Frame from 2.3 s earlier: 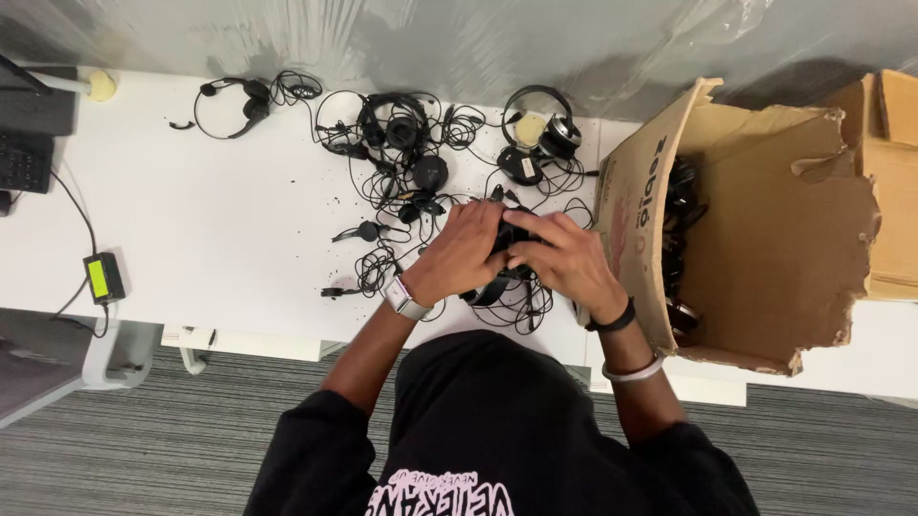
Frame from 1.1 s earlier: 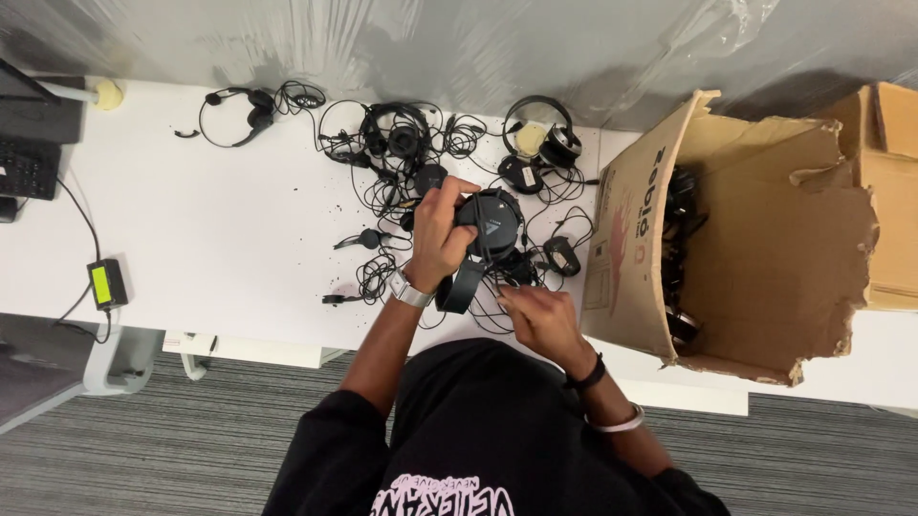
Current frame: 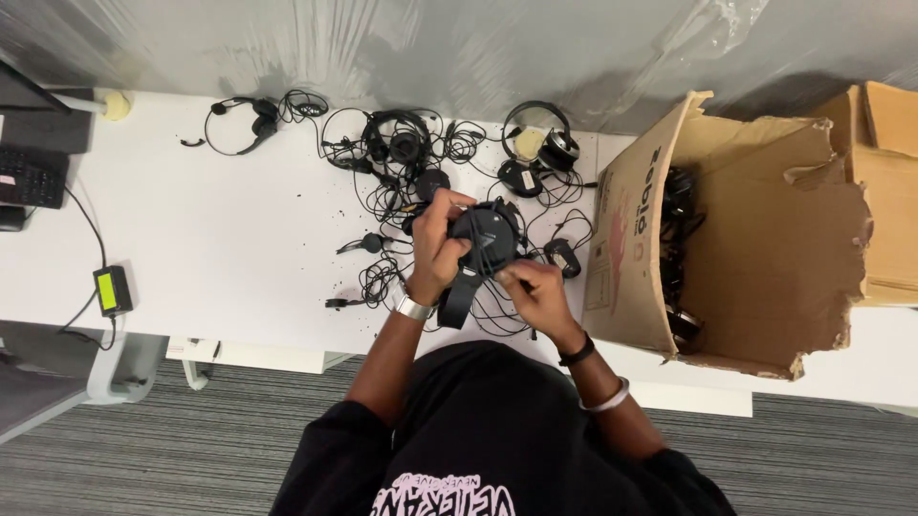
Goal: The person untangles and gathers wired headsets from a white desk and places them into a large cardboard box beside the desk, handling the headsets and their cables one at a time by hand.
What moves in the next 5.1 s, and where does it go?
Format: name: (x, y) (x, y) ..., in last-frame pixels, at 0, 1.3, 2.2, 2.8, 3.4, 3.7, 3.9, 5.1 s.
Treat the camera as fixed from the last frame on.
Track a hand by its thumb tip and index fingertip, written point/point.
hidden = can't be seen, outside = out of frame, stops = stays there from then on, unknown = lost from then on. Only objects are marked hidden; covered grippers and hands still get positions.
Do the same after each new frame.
large black over-ear headset: (479, 251) (464, 231) (510, 262) (507, 291) stops
left hand: (463, 244)/(467, 202) (442, 214)/(452, 179) (506, 244)/(495, 220) (509, 272)/(495, 252) (495, 271)/(491, 259) (489, 265)/(484, 262) (493, 264)/(487, 264) (498, 261)/(490, 259)
right hand: (501, 273)/(498, 272) (500, 277)/(495, 277) (514, 284)/(528, 279) (520, 262)/(524, 260) (508, 276)/(509, 274) (508, 284)/(505, 281) (507, 290)/(509, 279) (525, 262)/(525, 253)

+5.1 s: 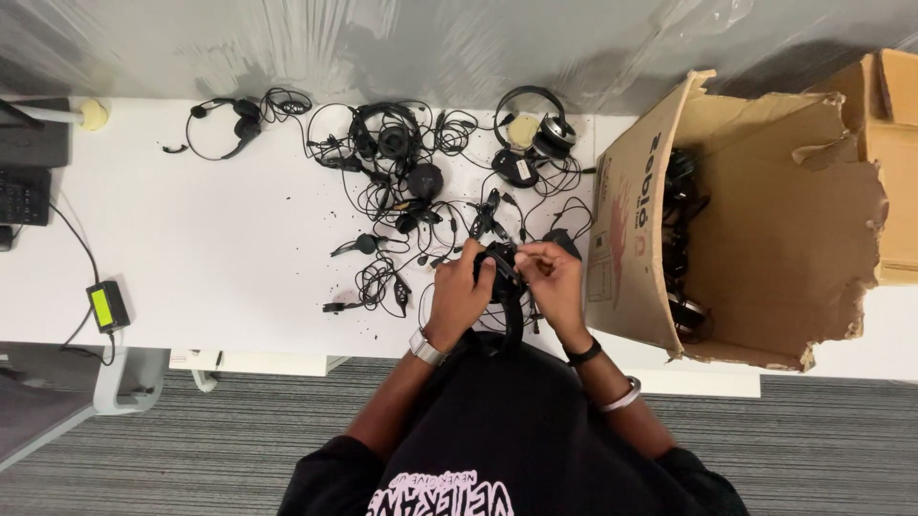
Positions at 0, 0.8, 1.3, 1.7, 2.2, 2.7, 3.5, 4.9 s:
large black over-ear headset: (501, 287) (504, 288) (499, 286) (498, 287) (496, 288) (505, 283) (717, 289) (669, 221)
left hand: (492, 259)/(483, 256) (497, 265)/(489, 263) (491, 256)/(480, 256) (487, 254)/(479, 255) (486, 256)/(480, 257) (491, 248)/(483, 245) (629, 321)/(628, 284) (686, 275)/(690, 253)
right hand: (519, 256)/(519, 247) (510, 271)/(513, 276) (502, 283)/(507, 271) (508, 274)/(497, 255) (506, 277)/(505, 274) (554, 255)/(532, 241) (693, 316)/(711, 273) (639, 248)/(665, 233)

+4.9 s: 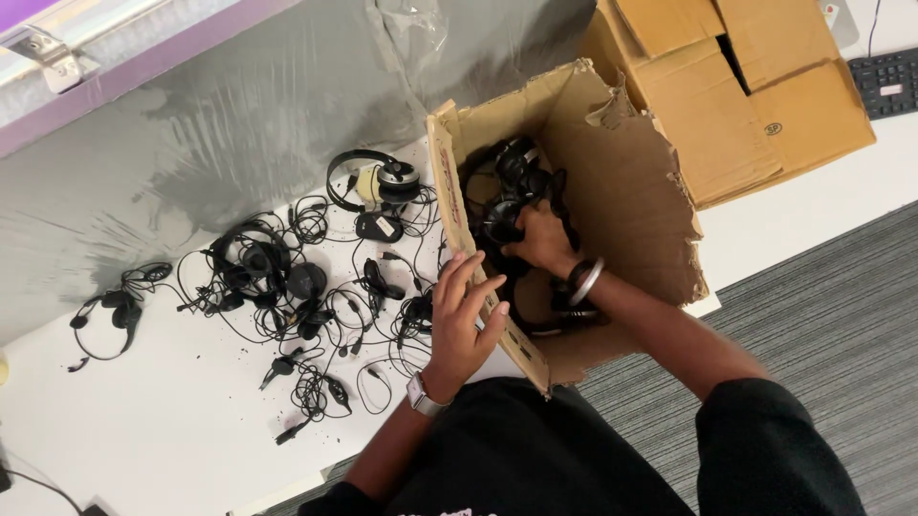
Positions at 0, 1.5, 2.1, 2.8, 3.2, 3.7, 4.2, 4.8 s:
large black over-ear headset: (502, 229) (488, 211) (488, 211) (488, 211) (488, 211) hidden hidden hidden
thin black headset with boom microphone: (376, 284) (376, 284) (376, 284) (376, 284) (376, 284) (376, 291) (384, 295) (385, 327)
left hand: (504, 304)/(502, 278) (503, 310)/(497, 284) (419, 289)/(407, 275) (400, 333)/(381, 316) (331, 387)/(325, 384) (326, 365)/(319, 359) (363, 338)/(353, 330) (312, 336)/(347, 351)
right hand: (507, 253)/(523, 225) (542, 183)/(538, 167) (634, 371)/(624, 338) (433, 413)/(427, 403) (378, 308)/(377, 287) (384, 306)/(382, 292) (396, 307)/(393, 290) (408, 326)/(386, 308)

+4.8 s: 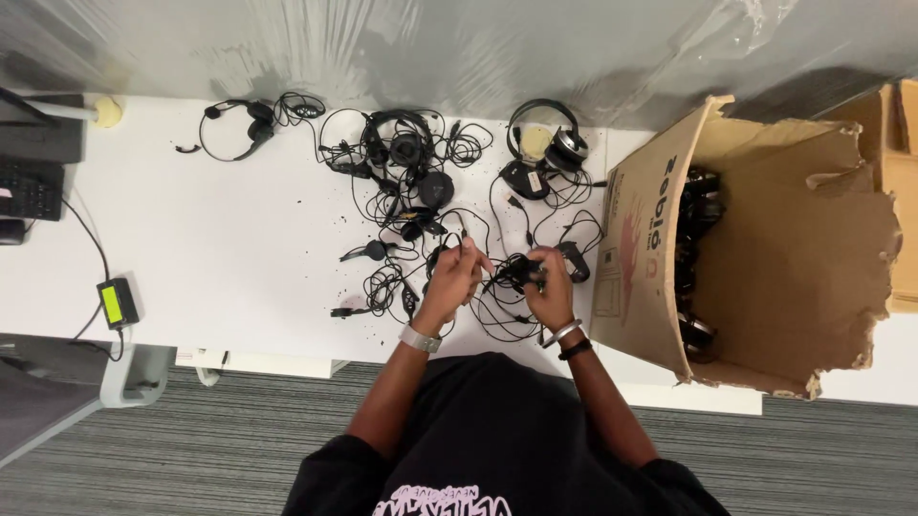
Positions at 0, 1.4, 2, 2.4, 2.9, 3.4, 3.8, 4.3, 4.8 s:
thin black headset with boom microphone: (514, 269) (498, 258) (494, 288) (491, 275) (499, 281) (479, 224) (508, 234) (458, 240) (455, 268)
left hand: (469, 238)/(485, 269) (420, 222)/(440, 217) (455, 235)/(472, 237) (442, 229)/(449, 223) (431, 223)/(446, 216) (399, 214)/(411, 196) (428, 213)/(443, 199) (419, 214)/(429, 202) (434, 221)/(445, 219)
right hand: (529, 281)/(524, 254) (517, 268)/(516, 260) (525, 264)/(505, 255) (526, 252)/(522, 254) (514, 289)/(520, 292) (556, 305)/(561, 311) (524, 273)/(497, 275) (607, 278)/(613, 283) (577, 238)/(572, 237)

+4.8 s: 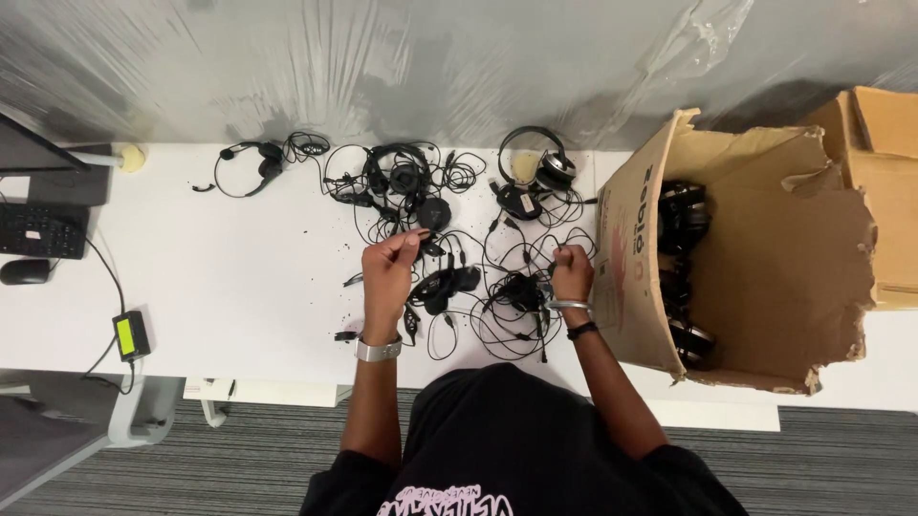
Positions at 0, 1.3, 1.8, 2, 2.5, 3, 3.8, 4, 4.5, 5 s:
thin black headset with boom microphone: (443, 284) (428, 239) (483, 266) (483, 292) (470, 262) (472, 262) (476, 253) (479, 250) (493, 258) (493, 261)
black oval headset control unit: (562, 277) (562, 277) (562, 277) (562, 277) (534, 289) (523, 280) (565, 280) stops
left hand: (419, 238)/(430, 235) (392, 225)/(400, 213) (400, 228)/(419, 221) (417, 236)/(435, 232) (401, 225)/(413, 218) (392, 232)/(408, 225) (391, 232)/(408, 222) (393, 236)/(412, 225) (408, 232)/(427, 222) (395, 230)/(411, 221)
right hand: (561, 252)/(557, 252) (574, 256)/(576, 258) (487, 273)/(491, 226) (487, 283)/(475, 277) (525, 313)/(514, 289) (530, 240)/(528, 245) (496, 289)/(486, 317) (481, 295)/(482, 319) (481, 286)/(481, 304) (506, 348)/(498, 348)

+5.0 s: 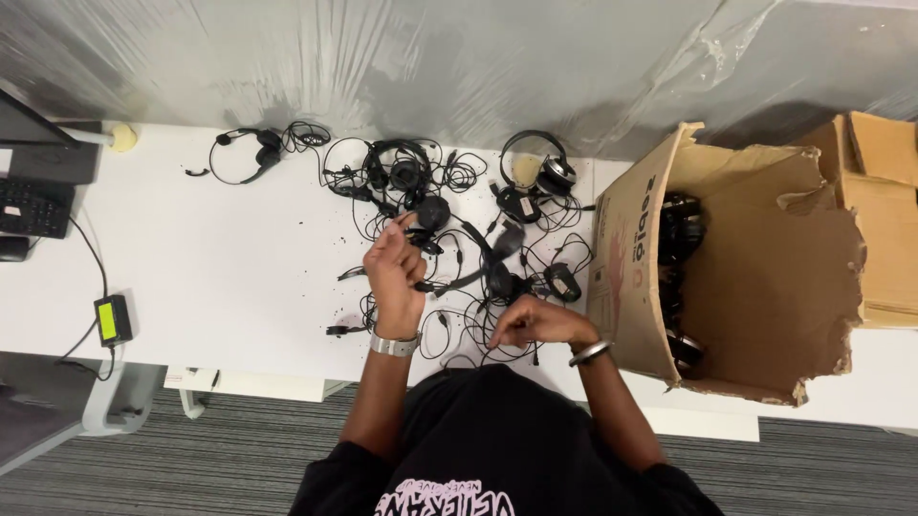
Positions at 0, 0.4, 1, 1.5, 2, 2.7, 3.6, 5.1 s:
thin black headset with boom microphone: (491, 258) (489, 269) (488, 292) (492, 293) (500, 291) (499, 295) (535, 274) (486, 257)
left hand: (393, 224)/(410, 215) (410, 227)/(427, 223) (422, 232)/(440, 229) (437, 237)/(447, 236) (472, 256)/(450, 233) (495, 295)/(476, 273) (521, 323)/(523, 311) (426, 244)/(447, 256)
right hand: (501, 345)/(493, 345) (546, 235)/(541, 246) (516, 250)/(518, 260) (546, 241)/(538, 252) (545, 254)/(549, 262) (537, 302)/(561, 315) (549, 284)/(549, 262) (501, 285)/(506, 282)

